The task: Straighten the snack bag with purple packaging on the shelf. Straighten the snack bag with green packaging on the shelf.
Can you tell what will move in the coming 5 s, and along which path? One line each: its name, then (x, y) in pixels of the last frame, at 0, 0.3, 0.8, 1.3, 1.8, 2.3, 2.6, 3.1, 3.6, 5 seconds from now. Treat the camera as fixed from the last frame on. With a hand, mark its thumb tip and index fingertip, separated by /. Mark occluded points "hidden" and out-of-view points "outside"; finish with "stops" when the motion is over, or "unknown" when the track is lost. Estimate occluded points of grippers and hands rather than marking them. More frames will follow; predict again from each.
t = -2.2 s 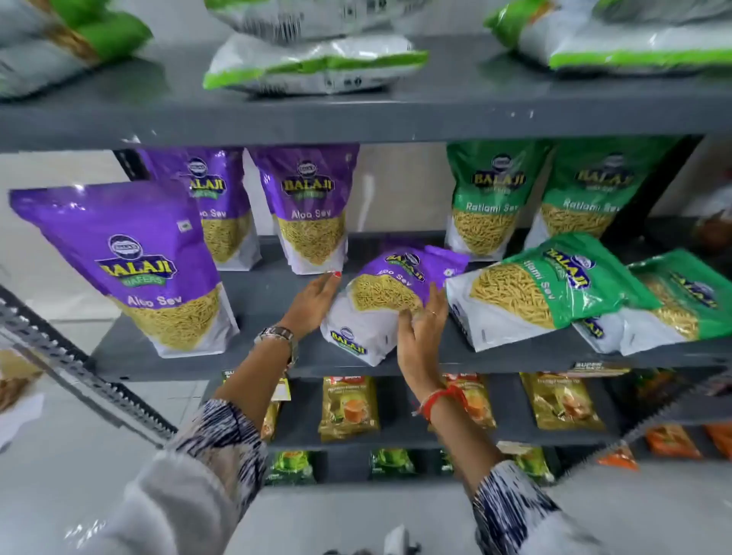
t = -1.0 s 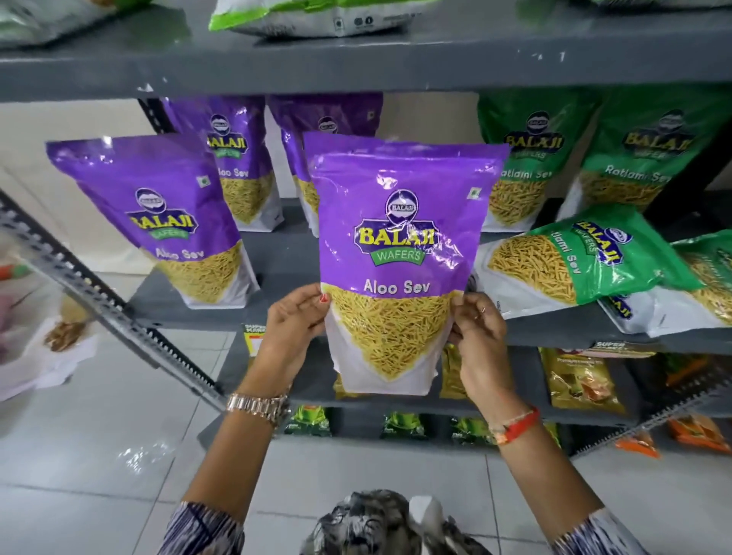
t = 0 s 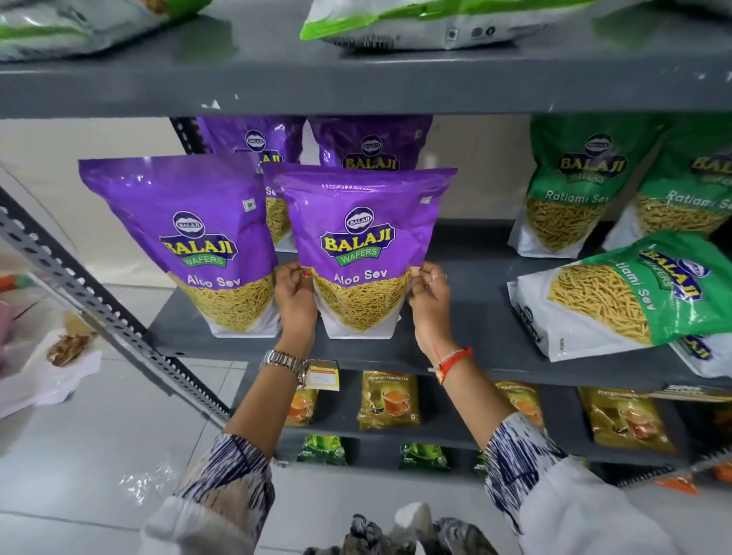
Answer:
green Ratlami Sev snack bag: (629, 295) (629, 295) (629, 295) (642, 302) (697, 301) (675, 299) (624, 247) (613, 250) stops
green Ratlami Sev snack bag: (709, 352) (709, 352) (709, 352) (709, 352) (709, 352) (709, 352) (709, 352) (709, 352) (709, 352) outside
left hand: (305, 279)/(306, 268) (334, 300)/(321, 290) (563, 244)/(574, 235) (600, 271)/(575, 273) (583, 316)/(610, 317) (565, 323)/(588, 326) (532, 273)/(557, 271) (518, 283)/(511, 279) outside (719, 300)/outside
right hand: (413, 270)/(408, 267) (444, 279)/(448, 268) (642, 330)/(650, 347) (667, 346)/(670, 348) outside outside (695, 278)/(689, 274) (679, 280)/(666, 267) outside outside

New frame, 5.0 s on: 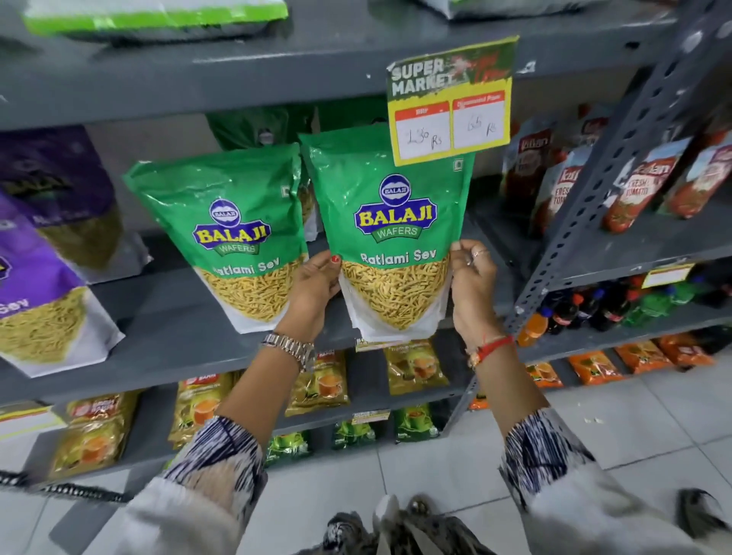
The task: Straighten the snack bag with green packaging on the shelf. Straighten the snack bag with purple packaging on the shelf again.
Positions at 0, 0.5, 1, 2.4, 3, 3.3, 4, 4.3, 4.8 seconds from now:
purple Aloo Sev snack bag: (32, 292) (32, 292) (32, 292) (32, 292) (32, 292) (32, 292) outside outside outside
green Ratlami Sev snack bag: (234, 240) (234, 240) (234, 240) (255, 242) (268, 242) (277, 253) stops
green Ratlami Sev snack bag: (395, 235) (387, 219) (394, 229) (385, 221) (385, 221) (385, 221) (385, 221) (385, 221) hidden
left hand: (340, 264)/(348, 258) (340, 245)/(336, 240) (364, 265)/(361, 252) (222, 276)/(226, 263) (220, 286)/(214, 272) (123, 339)/(125, 326) outside outside outside
right hand: (456, 250)/(452, 250) (436, 227)/(429, 227) (434, 238)/(424, 235) (277, 271)/(309, 260) (299, 289)/(323, 278) (217, 342)/(233, 329) (63, 313)/(95, 299) (60, 315)/(82, 300) outside

